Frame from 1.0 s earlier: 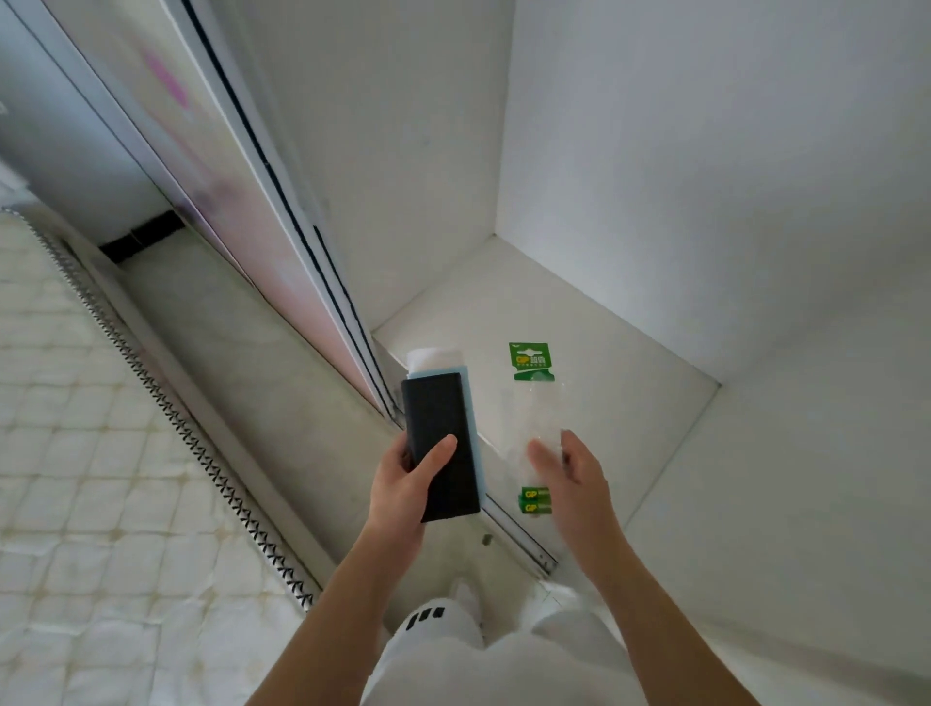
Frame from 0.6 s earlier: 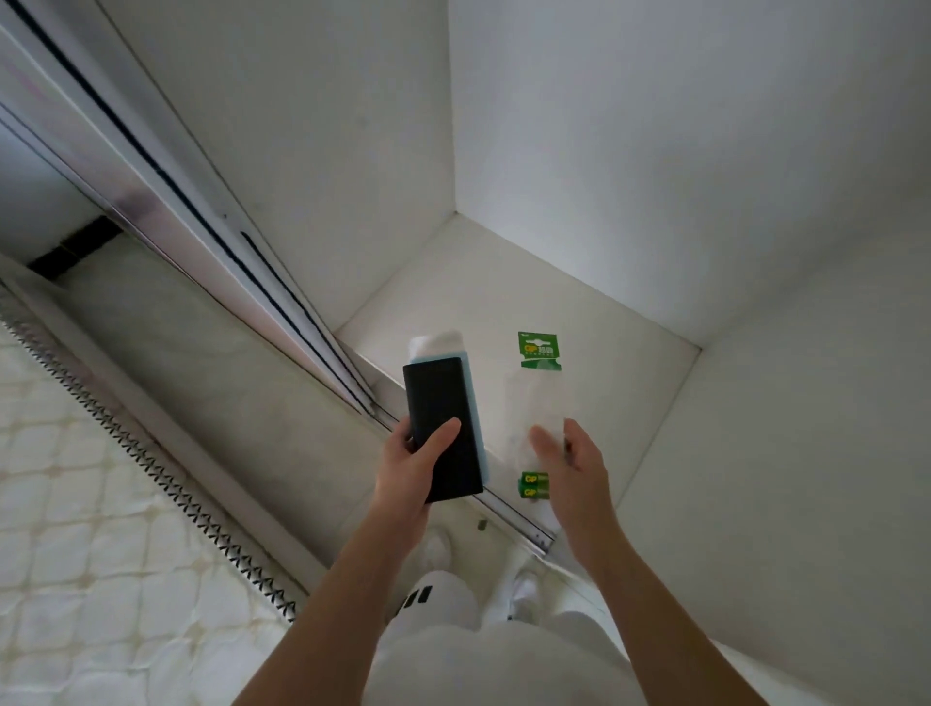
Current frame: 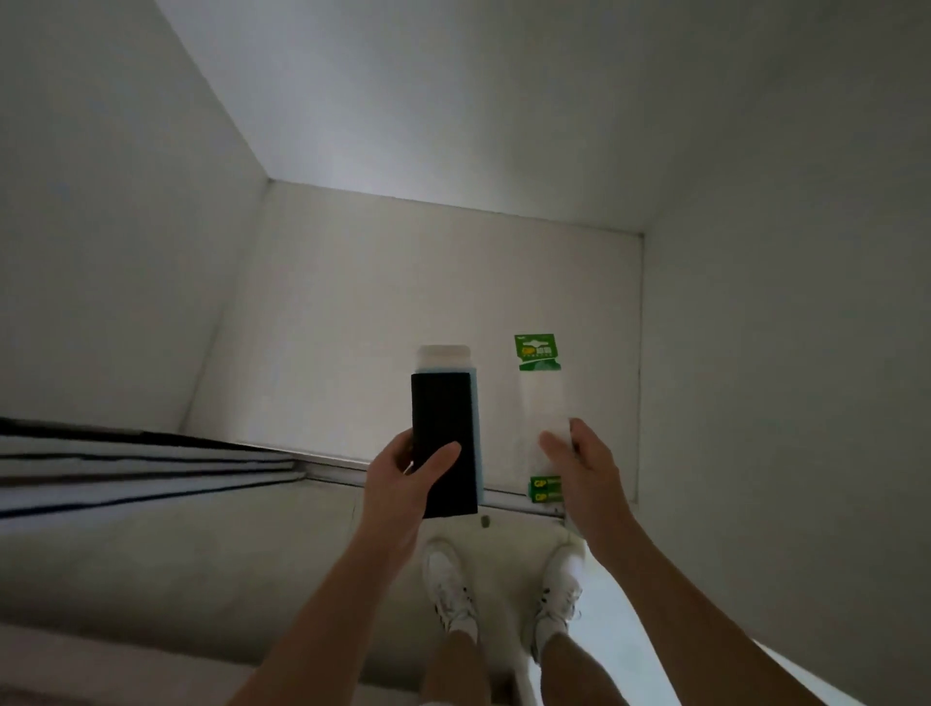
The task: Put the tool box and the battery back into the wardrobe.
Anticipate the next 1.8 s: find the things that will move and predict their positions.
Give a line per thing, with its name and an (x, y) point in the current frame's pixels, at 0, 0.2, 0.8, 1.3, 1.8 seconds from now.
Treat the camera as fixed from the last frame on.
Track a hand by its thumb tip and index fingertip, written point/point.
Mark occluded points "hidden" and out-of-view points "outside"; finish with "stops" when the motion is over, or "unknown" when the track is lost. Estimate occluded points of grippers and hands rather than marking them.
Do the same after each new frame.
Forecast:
black rectangular tool case: (444, 441) (456, 423) (457, 400) (417, 380) (412, 388)
light blue packaging box: (474, 425) (482, 413) (480, 396) (469, 394) (469, 394)
green and white battery pack: (543, 416) (537, 416) (509, 390) stops
left hand: (455, 453)/(447, 434) (463, 431)/(451, 417) (461, 402)/(446, 399) (418, 384)/(410, 377) (413, 389)/(396, 384)
right hand: (544, 439)/(551, 461) (537, 436)/(531, 442) (505, 405)/(519, 401) (510, 404)/(528, 400) (508, 407)/(526, 401)

